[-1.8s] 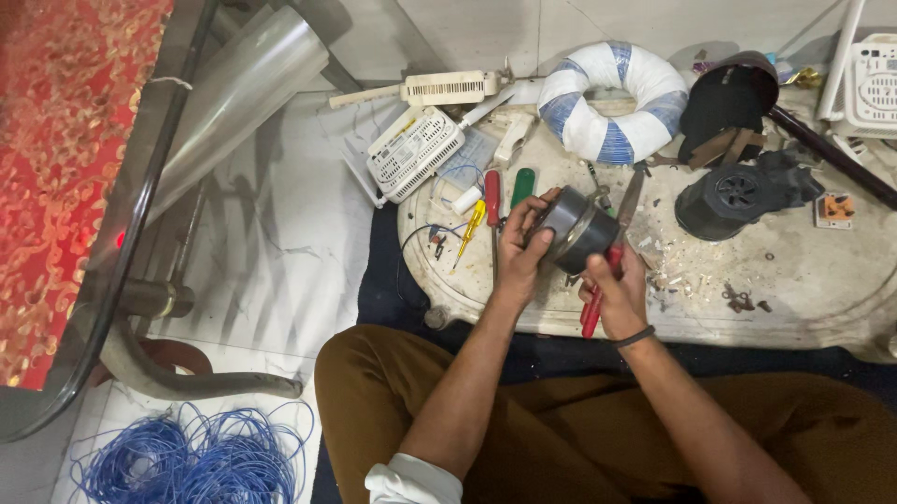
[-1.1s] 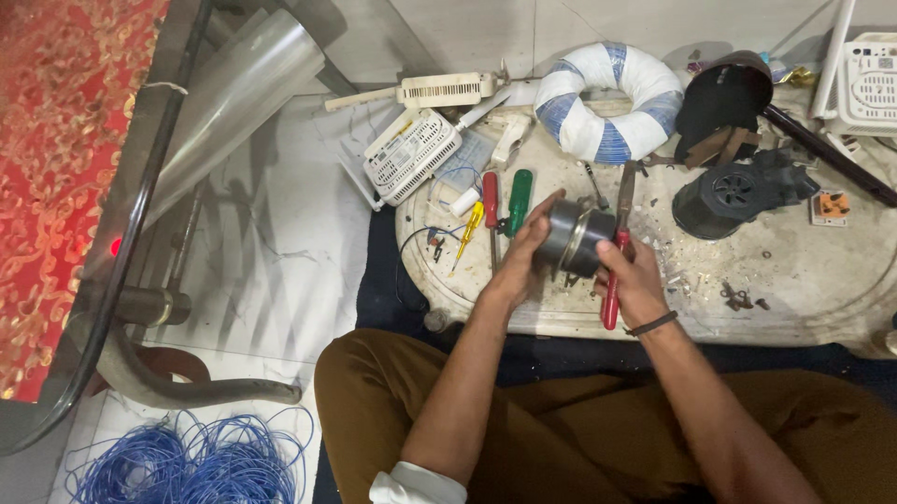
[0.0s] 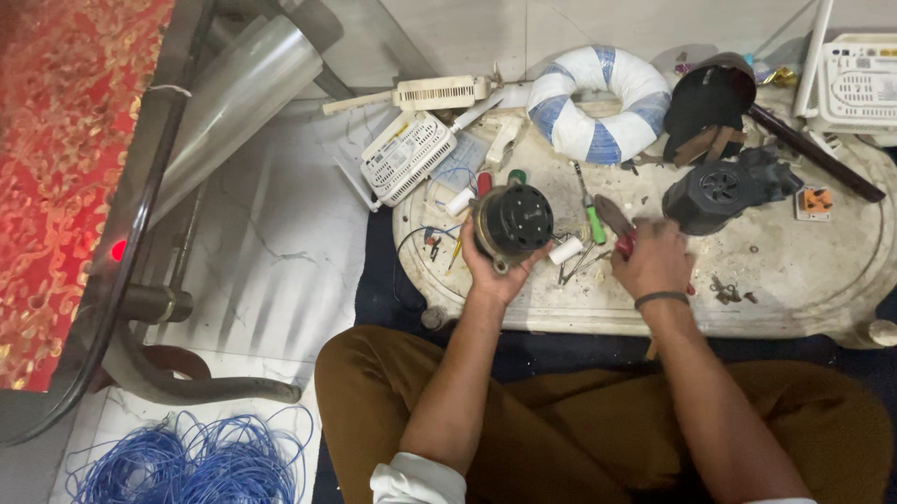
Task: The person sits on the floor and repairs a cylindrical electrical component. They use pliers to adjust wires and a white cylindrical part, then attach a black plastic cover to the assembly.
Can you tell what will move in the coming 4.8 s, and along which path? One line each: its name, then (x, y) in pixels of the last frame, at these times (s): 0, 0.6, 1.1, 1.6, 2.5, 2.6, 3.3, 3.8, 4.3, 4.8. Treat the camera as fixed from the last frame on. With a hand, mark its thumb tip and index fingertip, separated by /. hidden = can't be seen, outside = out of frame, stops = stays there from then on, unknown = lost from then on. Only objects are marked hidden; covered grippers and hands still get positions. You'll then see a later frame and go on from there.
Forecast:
red-handled pliers: (621, 234) (657, 238) stops
white cylindrical capacitor with yellow wires: (565, 251) (637, 202) (610, 211) (584, 234) (598, 210) (599, 209) (599, 219) (603, 234) (597, 245) (588, 252)
left hand: (465, 218)/(514, 197) (454, 226)/(505, 201) (455, 223)/(511, 200) (466, 222)/(513, 198) (471, 224)/(511, 202) (469, 224)/(511, 200) (484, 220)/(520, 197) (480, 221)/(515, 194) stops
right hand: (618, 254)/(638, 222) (636, 205)/(623, 196) (621, 211)/(596, 204) (567, 278)/(558, 230) (583, 237)/(573, 224) (584, 237)/(575, 223) (564, 244)/(567, 233) (560, 249)/(561, 237) (555, 252)/(555, 247) (550, 255)/(555, 246)

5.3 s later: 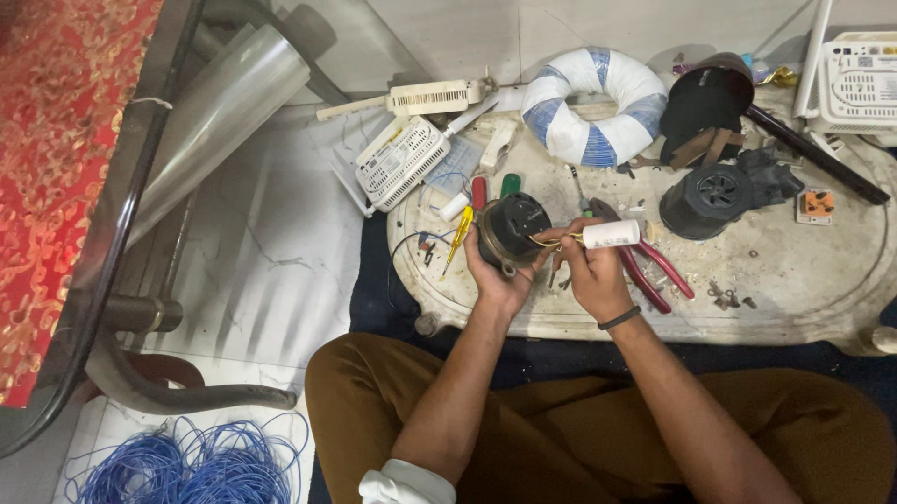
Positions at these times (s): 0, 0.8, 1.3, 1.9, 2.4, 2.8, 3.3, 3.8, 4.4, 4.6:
black cylindrical motor: (513, 231) (518, 230) (525, 236) (525, 235) (523, 234) (515, 233) (520, 233) (520, 234) (533, 239) (536, 241)
white cylindrical capacitor with yellow wires: (610, 234) (602, 242) (594, 256) (596, 247) (587, 254) (569, 260) (581, 242) (574, 249) (580, 242) (586, 247)
left hand: (467, 227)/(509, 202) (473, 224)/(511, 200) (480, 224)/(526, 208) (477, 222)/(519, 199) (477, 228)/(518, 204) (468, 230)/(509, 203) (475, 227)/(512, 204) (476, 224)/(514, 203) (487, 227)/(526, 215) (496, 223)/(533, 215)
right hand: (565, 237)/(566, 235) (550, 249)/(556, 242) (544, 264)/(547, 246) (557, 248)/(564, 237) (548, 251)/(551, 244) (540, 275)/(538, 242) (558, 249)/(569, 231) (549, 256)/(565, 232) (558, 268)/(568, 209) (558, 275)/(576, 195)

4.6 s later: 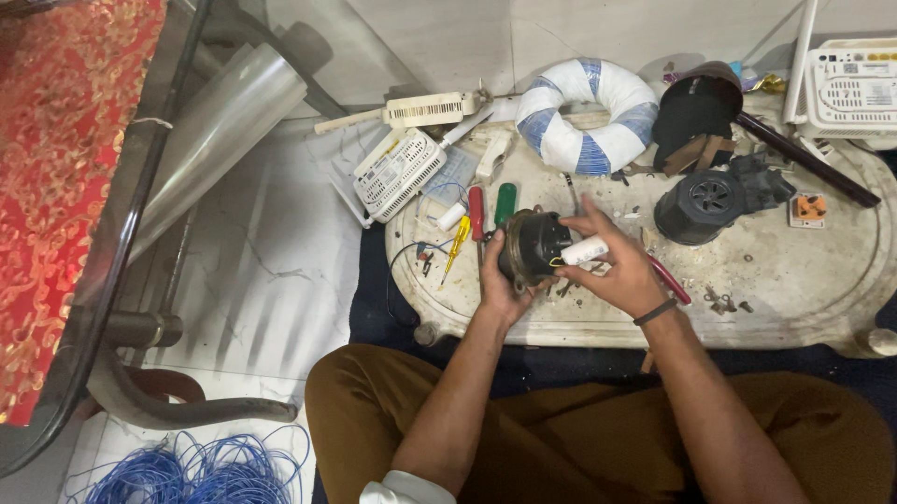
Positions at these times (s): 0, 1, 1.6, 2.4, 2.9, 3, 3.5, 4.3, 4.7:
black cylindrical motor: (535, 246) (559, 249) (560, 247) (557, 254) (563, 247) (560, 243) (556, 247) (565, 243) (604, 235)
white cylindrical capacitor with yellow wires: (584, 252) (597, 272) (596, 270) (594, 276) (603, 274) (601, 269) (595, 275) (606, 267) (604, 264)
left hand: (495, 230)/(532, 221) (528, 239)/(545, 209) (545, 242)/(547, 211) (555, 236)/(549, 213) (573, 249)/(546, 210) (573, 256)/(544, 212) (499, 230)/(510, 197) (576, 253)/(545, 209) (514, 233)/(501, 183)
right hand: (557, 280)/(574, 201) (554, 288)/(577, 214) (555, 289)/(581, 211) (554, 299)/(568, 225) (556, 286)/(584, 214) (560, 272)/(580, 212) (551, 289)/(578, 214) (567, 276)/(582, 212) (657, 241)/(596, 226)

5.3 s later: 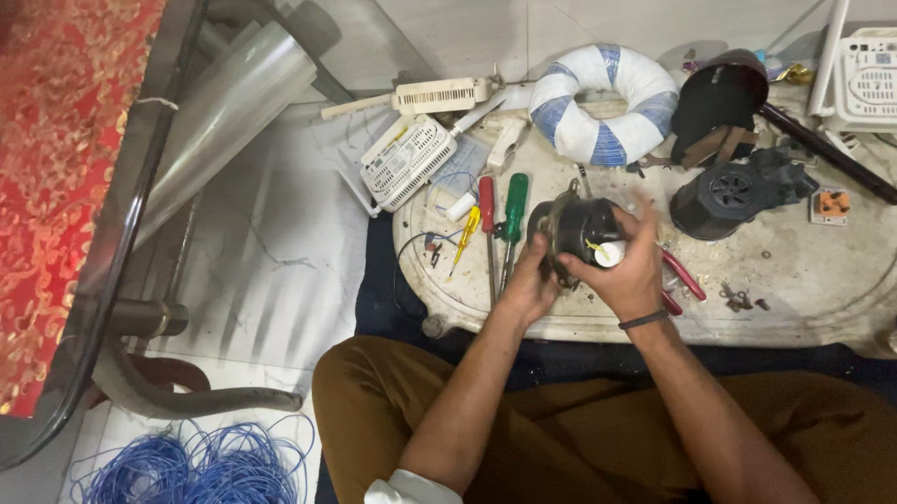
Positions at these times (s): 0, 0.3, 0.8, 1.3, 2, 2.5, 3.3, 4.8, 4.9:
white cylindrical capacitor with yellow wires: (610, 253) (601, 259) (593, 276) (605, 265) (606, 267) (607, 266) (613, 267) (599, 277) (610, 271)
left hand: (536, 235)/(561, 218) (515, 244)/(561, 220) (524, 217)/(551, 217) (556, 230)/(548, 213) (521, 207)/(553, 197) (565, 227)/(556, 204) (559, 228)/(555, 205) (546, 219)/(567, 225) (556, 223)/(551, 222)
right hand: (558, 256)/(644, 187) (551, 267)/(608, 199) (551, 290)/(586, 216) (560, 275)/(591, 207) (559, 273)/(598, 207) (563, 275)/(594, 210) (566, 272)/(606, 205) (552, 284)/(589, 219) (556, 275)/(599, 212)

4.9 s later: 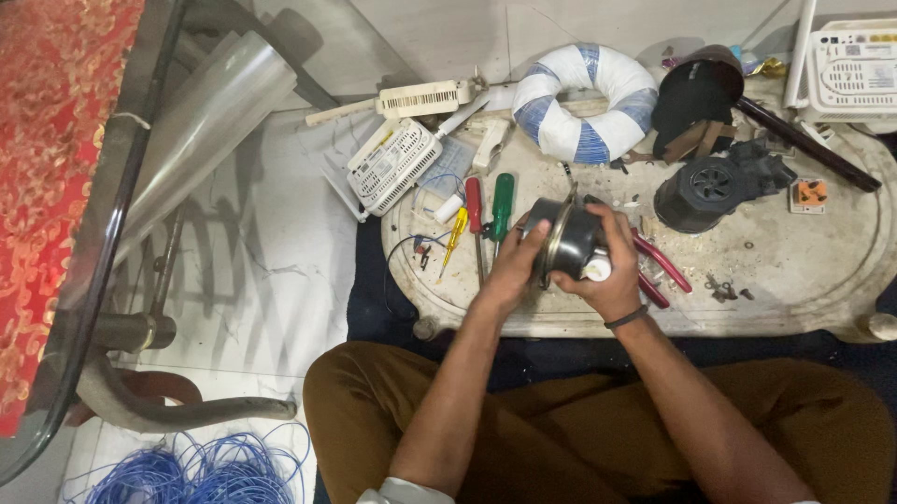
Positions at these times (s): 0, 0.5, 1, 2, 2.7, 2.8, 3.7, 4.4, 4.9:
black cylindrical motor: (562, 239) (562, 231) (550, 237) (544, 228) (550, 231) stops
white cylindrical capacitor with yellow wires: (597, 269) (611, 241) (588, 262) (583, 251) (592, 252) (596, 250) (601, 248) stops
left hand: (543, 224)/(539, 223) (575, 270)/(534, 187) (523, 228)/(532, 211) (544, 238)/(525, 188) (547, 240)/(530, 189) (550, 245)/(532, 189) (562, 260)/(540, 191) stops
right hand: (545, 275)/(584, 211) (590, 233)/(574, 216) (543, 273)/(576, 205) (550, 269)/(572, 194) (550, 275)/(572, 200) (552, 271)/(571, 200) (561, 261)/(570, 200) (570, 256)/(573, 201) (568, 255)/(573, 201)

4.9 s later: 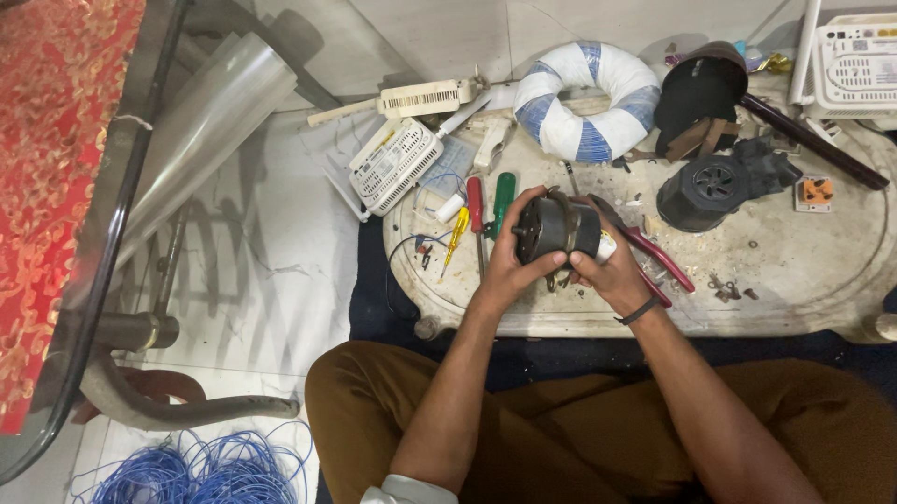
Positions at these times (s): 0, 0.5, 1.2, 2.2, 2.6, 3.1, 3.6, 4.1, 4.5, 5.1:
black cylindrical motor: (558, 230) (532, 230) (511, 233) (546, 246) (549, 250) stops
white cylindrical capacitor with yellow wires: (605, 246) (568, 242) (513, 233) (541, 249) (545, 244) (545, 240) (576, 224) (578, 222) (568, 225) (567, 225)
left hand: (566, 259)/(540, 189) (501, 218)/(515, 198) (466, 224)/(508, 200) (510, 221)/(543, 224) (524, 234)/(548, 243) (522, 238)/(536, 235) (532, 242)/(543, 242) (531, 244)/(542, 244) (524, 242)/(537, 239) (527, 234)/(542, 236)
right hand: (570, 254)/(576, 201) (548, 269)/(567, 204) (530, 280)/(565, 193) (530, 287)/(571, 214) (537, 285)/(563, 217) (544, 264)/(555, 230) (588, 226)/(582, 219) (585, 226)/(584, 206) (575, 233)/(571, 213) (570, 237)/(570, 219)

